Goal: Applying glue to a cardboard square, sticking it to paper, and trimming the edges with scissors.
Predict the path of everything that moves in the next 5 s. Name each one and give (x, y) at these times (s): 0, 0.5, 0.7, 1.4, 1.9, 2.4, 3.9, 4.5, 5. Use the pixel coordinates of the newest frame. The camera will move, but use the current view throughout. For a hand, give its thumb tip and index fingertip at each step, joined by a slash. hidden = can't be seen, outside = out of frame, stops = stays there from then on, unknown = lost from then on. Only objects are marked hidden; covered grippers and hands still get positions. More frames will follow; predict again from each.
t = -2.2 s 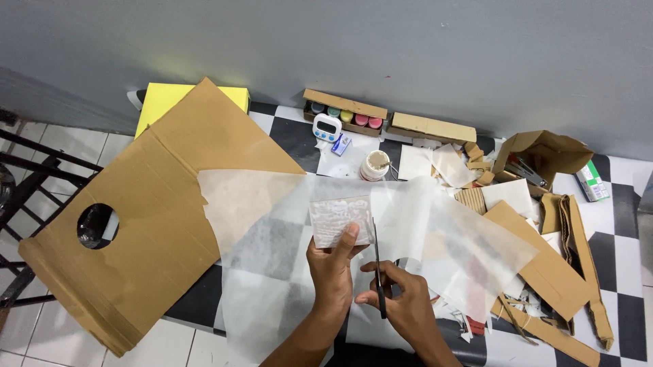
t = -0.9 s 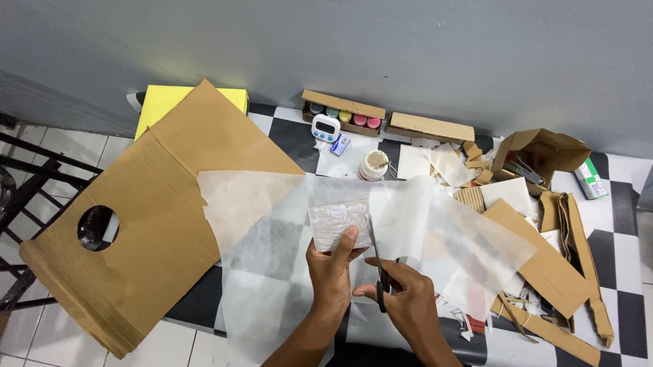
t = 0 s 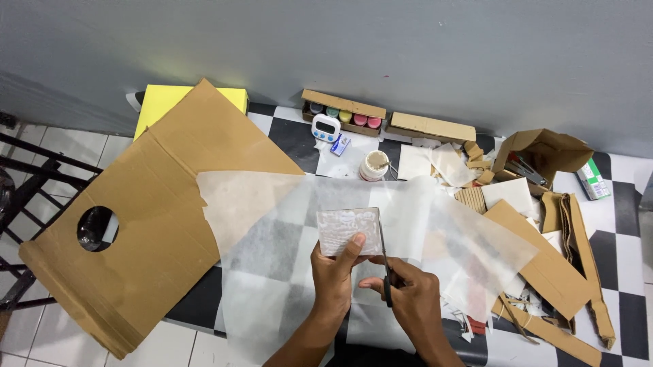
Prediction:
small cardboard square with glue and letter M: (350, 232) (346, 233) (350, 235) (352, 237) (342, 231) (342, 237) (365, 255) (348, 241) (347, 242)
black-handled scissors: (386, 263) (385, 263) (384, 262) (385, 260) (443, 253) (462, 261) (432, 245) (406, 265) (396, 275)
left hand: (361, 236)/(356, 231) (357, 238)/(355, 231) (362, 240)/(359, 241) (364, 242)/(360, 240) (346, 238)/(345, 226) (341, 242)/(340, 241) (316, 246)/(364, 237) (352, 240)/(357, 241) (353, 242)/(354, 240)
right hand: (360, 284)/(370, 260) (359, 286)/(365, 264) (359, 285)/(368, 270) (360, 279)/(373, 264) (415, 265)/(445, 257) (440, 267)/(464, 264) (394, 256)/(404, 242) (382, 293)/(382, 259) (380, 309)/(375, 273)

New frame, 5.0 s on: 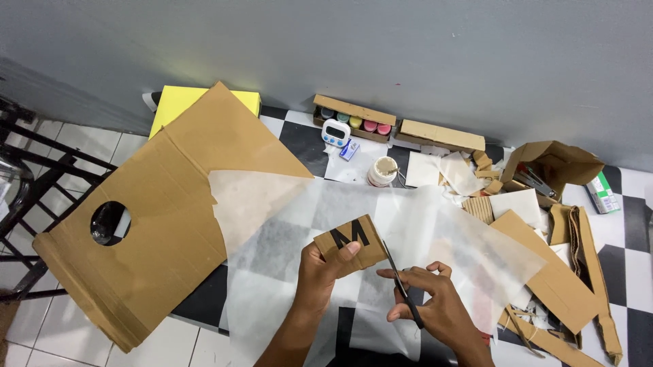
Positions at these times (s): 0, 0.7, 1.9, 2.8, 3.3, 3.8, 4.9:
small cardboard square with glue and letter M: (351, 246) (353, 246) (363, 254) (353, 242) (355, 246) (405, 278) (453, 275)
black-handled scissors: (398, 280) (405, 287) (411, 282) (473, 277) (450, 278) (442, 277) (442, 277)
left hand: (356, 245)/(358, 244) (358, 246)/(361, 243) (368, 253)/(366, 261) (359, 241)/(353, 235) (357, 248)/(354, 247) (403, 277)/(405, 269) (391, 246)/(393, 233)
right hand: (381, 313)/(378, 277) (380, 314)/(379, 280) (376, 303)/(395, 302) (433, 277)/(465, 286) (439, 292)/(447, 276) (418, 301)/(420, 281) (457, 289)/(462, 286)

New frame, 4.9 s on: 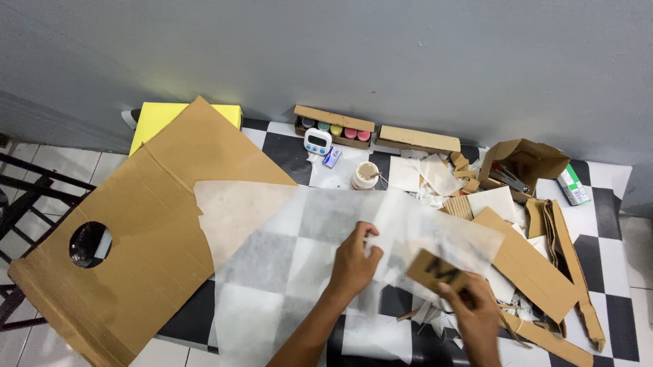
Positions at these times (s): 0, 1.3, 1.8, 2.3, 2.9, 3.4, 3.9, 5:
small cardboard square with glue and letter M: (437, 273) (396, 253) (389, 240) (364, 227) (366, 240) (382, 246) (379, 262) (597, 278)
large translucent white paper sheet: (337, 257) (274, 250) (274, 250) (274, 250) (274, 250) (274, 250) (274, 247) (385, 247)
left hand: (375, 249)/(376, 236) (370, 256)/(364, 230) (361, 225)/(362, 213) (359, 230)/(362, 216) (360, 244)/(368, 231) (309, 245)/(297, 223) (307, 260)/(305, 236) (319, 253)/(312, 227)
right hand: (441, 287)/(446, 284) (405, 260)/(407, 258) (404, 249)/(401, 235) (402, 263)/(396, 255) (405, 260)/(410, 262) (390, 259)/(394, 264) (388, 273)/(385, 265) (609, 293)/(616, 278)

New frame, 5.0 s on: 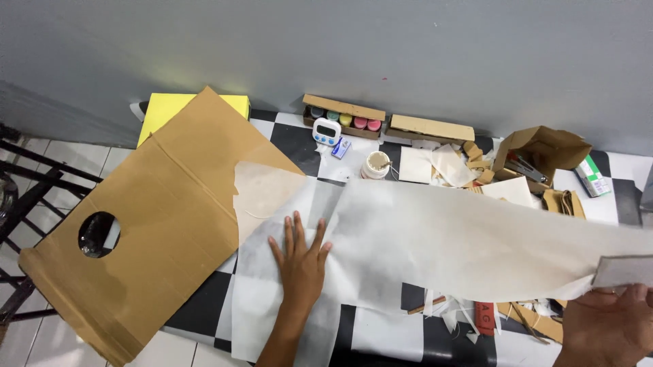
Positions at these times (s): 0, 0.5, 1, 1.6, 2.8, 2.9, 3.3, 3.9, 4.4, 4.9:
small cardboard square with glue and letter M: (626, 271) (641, 266) (641, 255) (440, 295) (452, 292) (441, 303) (403, 308) (402, 305) (393, 312) (388, 320)
large translucent white paper sheet: (398, 240) (416, 242) (429, 236) (431, 242) (445, 241) (444, 241) (444, 241) (445, 240) (438, 246) (435, 244)
left hand: (330, 246)/(322, 219) (351, 249)/(348, 223) (379, 237)/(360, 204) (361, 288)/(363, 254) (388, 293)/(382, 255) (361, 288)/(351, 256) (329, 307)/(311, 290) (350, 327)/(336, 320) (391, 331)/(389, 310) (383, 326)/(390, 317)
right hand: (640, 286)/(647, 271) (641, 289)/(644, 272) (639, 282)/(642, 286) (455, 298)/(456, 304) (472, 299)/(473, 299) (455, 313)/(457, 310) (411, 319)/(422, 310) (408, 318)/(427, 286) (398, 318)/(405, 296) (391, 326)/(397, 296)

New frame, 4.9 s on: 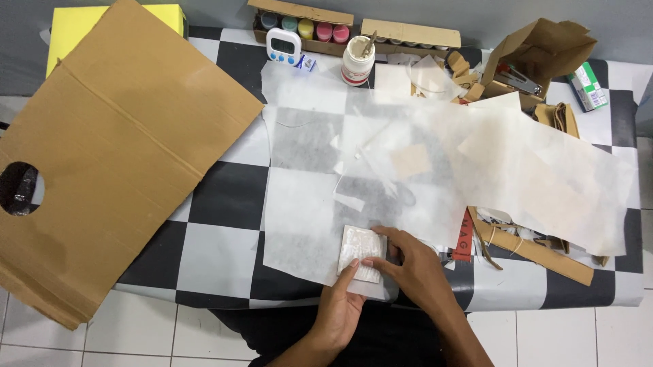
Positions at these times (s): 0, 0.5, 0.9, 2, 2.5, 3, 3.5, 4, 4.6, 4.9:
small cardboard square with glue and letter M: (362, 255) (359, 256) (362, 258) (358, 259) (356, 258) (352, 257) (345, 259) (349, 259) (349, 188) (345, 189)
large translucent white paper sheet: (413, 171) (414, 172) (413, 173) (409, 174) (408, 173) (407, 171) (400, 180) (407, 172) (404, 93) (402, 106)
left hand: (357, 260)/(365, 251) (355, 262)/(361, 249) (358, 264)/(364, 255) (355, 268)/(359, 251) (357, 268)/(352, 247) (352, 266)/(347, 242) (344, 268)/(338, 245) (345, 269)/(336, 257) (349, 197)/(350, 183) (344, 194)/(342, 179)
right hand: (365, 260)/(372, 230) (379, 254)/(385, 229) (374, 253)/(371, 232) (374, 253)/(370, 236) (373, 253)/(370, 236) (392, 236)/(395, 205) (411, 137)/(413, 114) (421, 94)/(416, 88) (449, 13)/outside (387, 176)/(378, 164)

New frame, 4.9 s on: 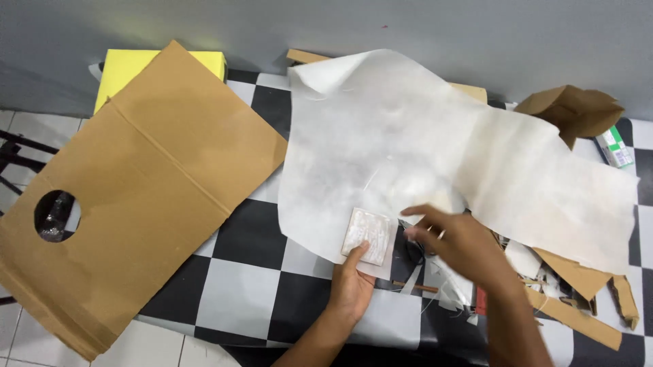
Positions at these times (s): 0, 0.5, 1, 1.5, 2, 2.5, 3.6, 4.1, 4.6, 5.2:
small cardboard square with glue and letter M: (367, 236) (368, 236) (368, 239) (366, 241) (364, 243) (362, 244) (359, 252) stops
black-handled scissors: (412, 236) hidden hidden hidden (415, 243) (446, 252) (426, 240) (422, 240) stops
large translucent white paper sheet: (426, 158) (427, 166) (426, 167) (426, 166) (424, 167) (423, 168) (417, 175) (416, 179) stops
left hand: (367, 243)/(364, 226) (367, 242)/(367, 225) (353, 248)/(367, 230) (365, 251)/(366, 229) (363, 252)/(362, 232) (359, 253)/(359, 233) (354, 261)/(363, 241) stops
right hand: (412, 231)/(403, 217) (381, 234)/(381, 211) (379, 239)/(379, 217) (394, 230)/(397, 205) (416, 262)/(422, 246) (461, 275)/(449, 259) (445, 262)/(424, 249) (437, 262)/(419, 248) (437, 260)/(420, 248) (434, 255)/(417, 243)

